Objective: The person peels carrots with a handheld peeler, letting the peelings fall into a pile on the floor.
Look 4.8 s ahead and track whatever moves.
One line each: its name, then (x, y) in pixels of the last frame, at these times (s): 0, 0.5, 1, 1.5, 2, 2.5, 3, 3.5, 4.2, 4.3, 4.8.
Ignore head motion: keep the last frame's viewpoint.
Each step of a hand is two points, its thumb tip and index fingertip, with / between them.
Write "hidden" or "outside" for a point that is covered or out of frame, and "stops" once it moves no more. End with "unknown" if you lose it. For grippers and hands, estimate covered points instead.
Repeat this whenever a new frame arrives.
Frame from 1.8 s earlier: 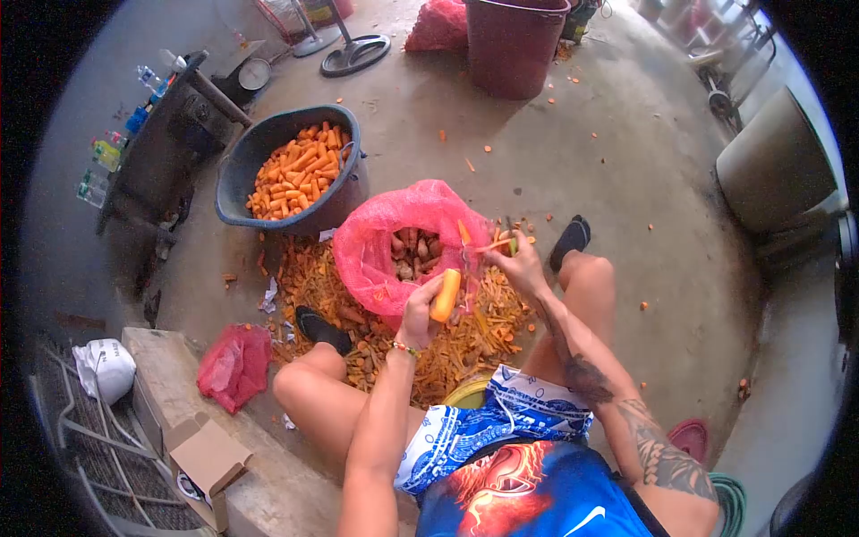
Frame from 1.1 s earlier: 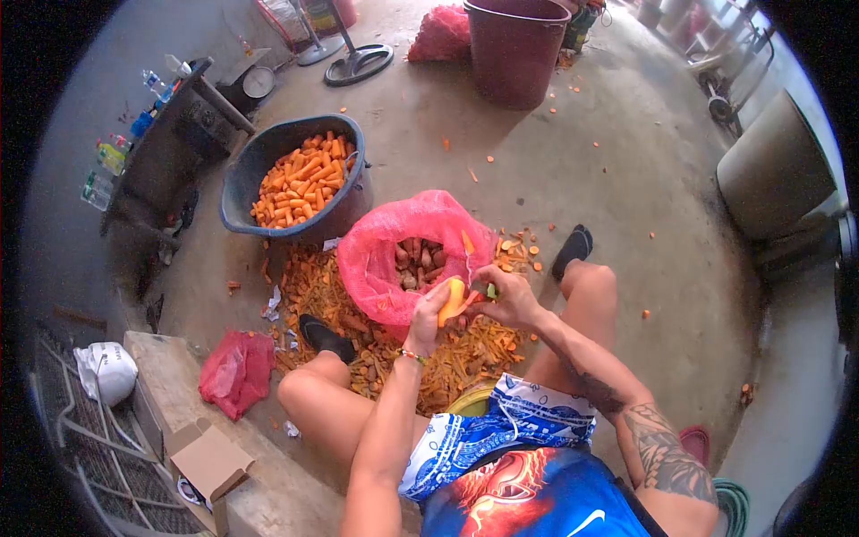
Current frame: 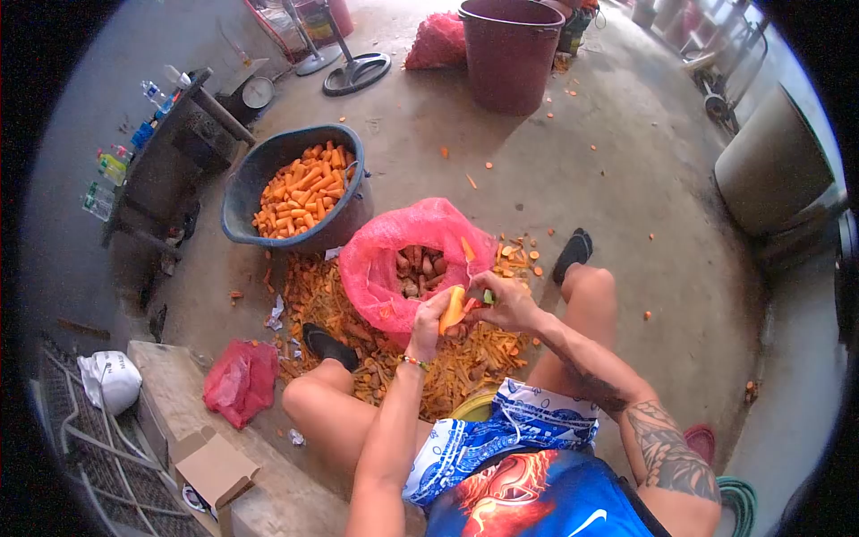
green-handled peeler knife: (482, 298) (488, 278) (507, 256) (481, 285) (481, 282) (479, 284) (477, 303) (490, 308) (474, 298) (475, 302) (471, 283)
thick carrot: (452, 307) (450, 309) (449, 308) (451, 301) (457, 301) (460, 300) (459, 295) (456, 324) hidden hidden hidden
left hand: (444, 290)/(464, 289) (442, 292)/(463, 294) (442, 290)/(463, 296) (434, 288)/(454, 292) (443, 291)/(463, 291) (447, 293)/(463, 286) (445, 292)/(460, 283) (449, 317)/(460, 318) (433, 259)/(424, 263) (434, 259)/(426, 264) (417, 274)/(429, 272)
right hand: (470, 311)/(474, 286) (476, 292)/(483, 269) (485, 272)/(498, 252) (474, 301)/(485, 276) (472, 292)/(478, 285) (470, 320)/(488, 285) (464, 324)/(480, 303) (480, 319)/(483, 303) (473, 309)/(492, 302) (473, 313)/(490, 303) (475, 287)/(484, 285)

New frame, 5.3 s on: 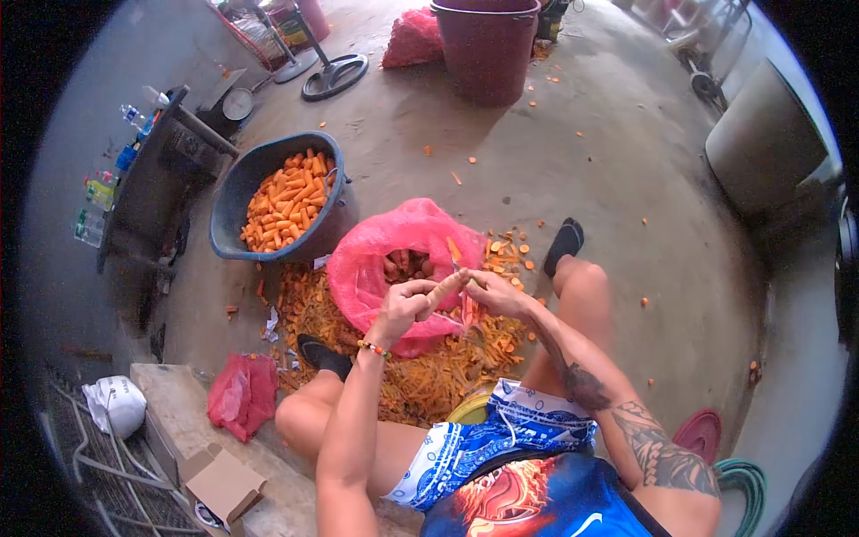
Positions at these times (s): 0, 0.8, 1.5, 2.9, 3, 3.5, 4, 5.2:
green-handled peeler knife: (463, 274) (493, 260) (469, 299) (464, 292) (479, 275) (485, 262) (457, 303) (449, 295)
slender carrot: (444, 290) (442, 315) (441, 311) (436, 312) (437, 315) (441, 311) (441, 314) hidden
left hand: (427, 300)/(442, 291) (435, 302)/(455, 294) (435, 298)/(446, 284) (434, 294)/(451, 290) (434, 293)/(450, 288) (436, 290)/(454, 288) (433, 292)/(440, 300) (426, 289)/(419, 291)
right hand: (462, 286)/(454, 282) (477, 274)/(486, 256) (456, 311)/(463, 290) (454, 317)/(458, 283) (461, 294)/(473, 267) (465, 279)/(476, 254) (449, 328)/(467, 301) (445, 304)/(464, 296)

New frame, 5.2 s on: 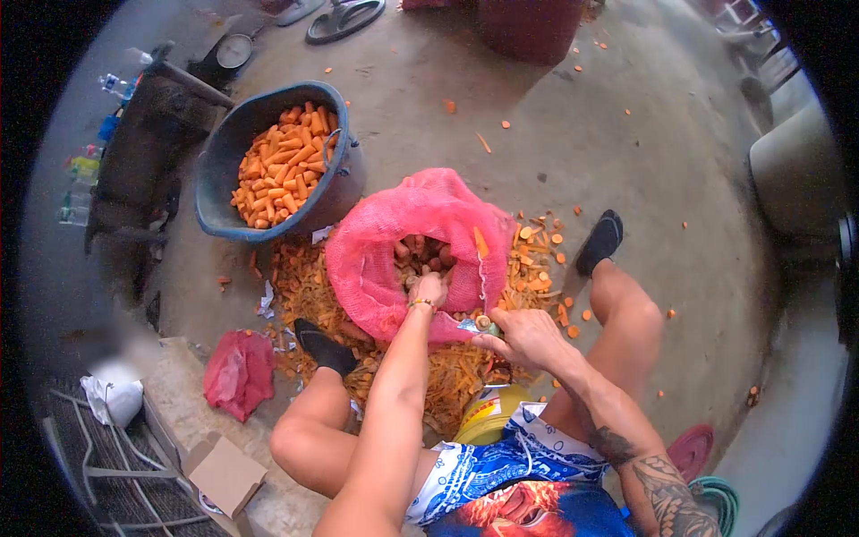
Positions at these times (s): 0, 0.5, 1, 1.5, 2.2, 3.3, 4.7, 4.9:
green-handled peeler knife: (481, 326) (490, 324) (506, 332) (540, 295) (523, 315) (548, 282) (527, 312) (509, 340)
slender carrot: hidden (377, 326) (418, 364) (461, 401) stops
tapered carrot: hidden (390, 271) (464, 357) (470, 362) stops
left hand: (442, 280)/(435, 281) (381, 287)/(376, 274) (464, 342)/(477, 330) (468, 347)/(486, 331) (468, 339)/(488, 324) stops
right hand: (476, 341)/(497, 325) (487, 343)/(510, 324) (489, 357)/(501, 326) (509, 322)/(524, 294) (499, 332)/(514, 302) (516, 301)/(533, 272) (506, 328)/(521, 295) (498, 348)/(510, 314)

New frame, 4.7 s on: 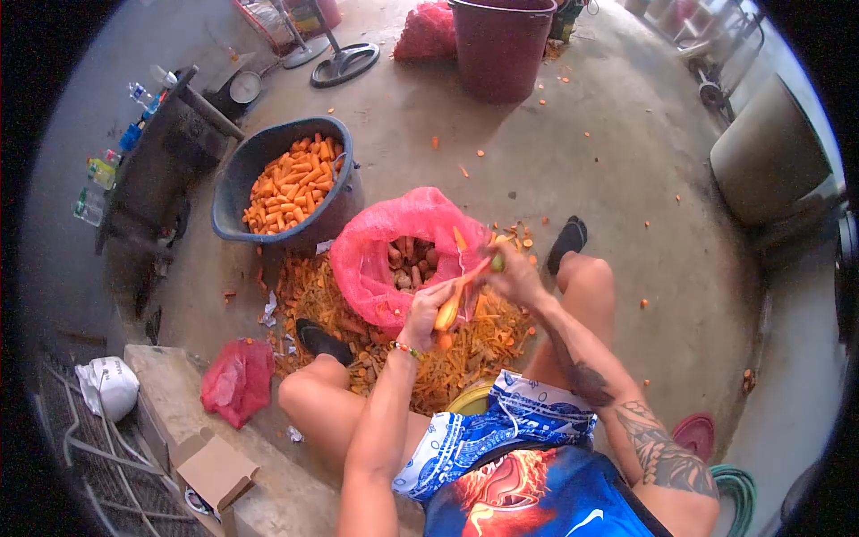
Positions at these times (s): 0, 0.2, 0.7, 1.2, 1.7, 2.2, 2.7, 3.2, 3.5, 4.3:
green-handled peeler knife: (491, 262) (478, 281) (482, 282) (472, 291) (473, 289) (472, 278) (463, 287) (476, 255) (477, 266) (480, 274)
slender carrot: (443, 341) (446, 338) (448, 335) (451, 332) (418, 308) hidden hidden hidden hidden hidden
tapered carrot: (450, 306) (450, 303) (463, 292) (454, 302) (411, 279) hidden hidden hidden hidden hidden
short carrot: hidden hidden hidden hidden hidden hidden hidden (437, 254) (456, 272) (452, 290)
left hand: (450, 282)/(466, 282) (449, 279)/(466, 276) (463, 296)/(467, 293) (444, 280)/(457, 288) (405, 269)/(410, 270) (392, 239)/(395, 248) (425, 268)/(420, 274) (442, 259)/(442, 247) (462, 284)/(465, 265) (443, 278)/(462, 279)
right hand: (476, 276)/(485, 248) (471, 289)/(477, 259) (474, 293)/(474, 285) (460, 317)/(473, 290) (463, 303)/(477, 290) (469, 289)/(482, 277) (461, 297)/(482, 290) (465, 267)/(478, 257) (464, 277)/(465, 266) (466, 288)/(478, 263)

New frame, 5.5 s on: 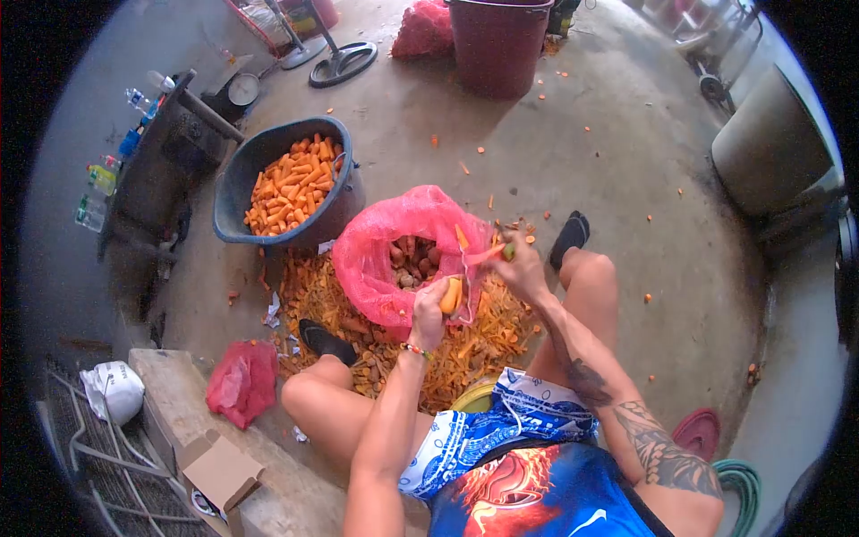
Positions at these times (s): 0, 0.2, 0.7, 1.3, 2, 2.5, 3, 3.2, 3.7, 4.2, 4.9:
green-handled peeler knife: (502, 250) (483, 276) (483, 276) (481, 278) (479, 278) (468, 294) (473, 282) (467, 281) (461, 283) (473, 257) (484, 276)
short carrot: (451, 295) (452, 291) (449, 290) (453, 291) (452, 292) (461, 289) hidden hidden hidden (417, 293) hidden
stubby carrot: hidden hidden hidden hidden hidden hidden hidden hidden hidden (446, 264) (453, 294)
left hand: (443, 277)/(462, 279) (442, 274)/(462, 276) (438, 272)/(461, 275) (445, 276)/(464, 276) (436, 274)/(454, 279) (450, 278)/(464, 283) (409, 271)/(410, 274) (412, 284)/(411, 287) (403, 291)/(392, 294) (439, 270)/(445, 265) (448, 286)/(466, 286)
right hand: (481, 265)/(494, 244) (473, 285)/(482, 262) (476, 280)/(487, 255) (476, 285)/(482, 263) (467, 297)/(481, 270) (461, 304)/(479, 293) (470, 293)/(485, 287) (463, 289)/(483, 286) (460, 293)/(482, 289) (465, 267)/(466, 261) (472, 288)/(478, 268)

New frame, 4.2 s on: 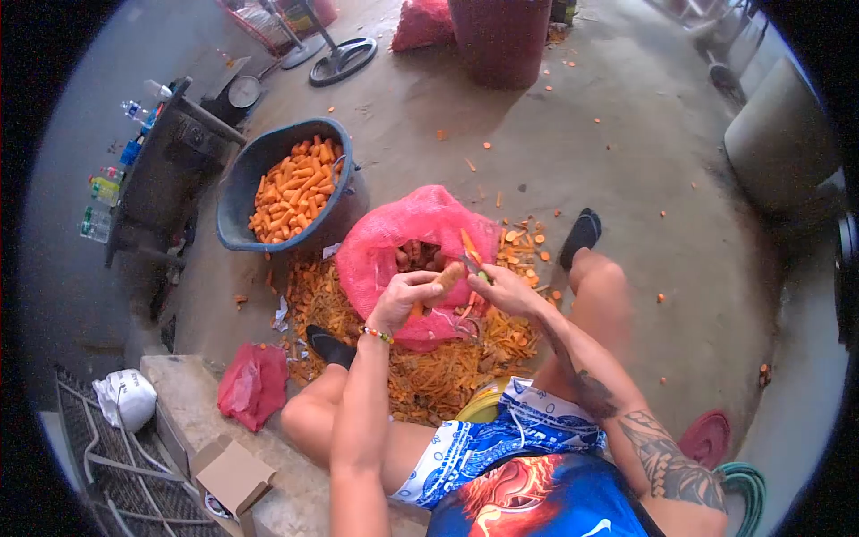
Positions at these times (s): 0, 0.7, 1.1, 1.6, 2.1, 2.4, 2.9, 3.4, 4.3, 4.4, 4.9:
green-handled peeler knife: (476, 268) (487, 288) (507, 258) (492, 275) (483, 292) (493, 276) (482, 291) (485, 288) (469, 310) (465, 306) (469, 279)
short carrot: (417, 309) hidden hidden hidden hidden hidden hidden hidden (452, 335) (444, 329) hidden
stubby carrot: (447, 278) (455, 308) (449, 316) (451, 314) (449, 312) (451, 317) (450, 314) (447, 310) (456, 306) (445, 304) hidden
left hand: (440, 285)/(447, 278) (450, 301)/(469, 299) (443, 298)/(462, 298) (445, 296)/(460, 291) (442, 296)/(459, 289) (448, 298)/(462, 294) (444, 296)/(461, 293) (444, 294)/(462, 292) (442, 296)/(461, 302) (433, 291)/(451, 294) (363, 211)/(365, 217)
right hand: (467, 280)/(469, 272) (476, 301)/(482, 280) (487, 271)/(495, 250) (480, 285)/(488, 264) (474, 295)/(482, 267) (476, 290)/(486, 266) (471, 299)/(481, 280) (472, 302)/(478, 275) (458, 327)/(481, 314) (456, 321)/(475, 307) (461, 294)/(481, 284)

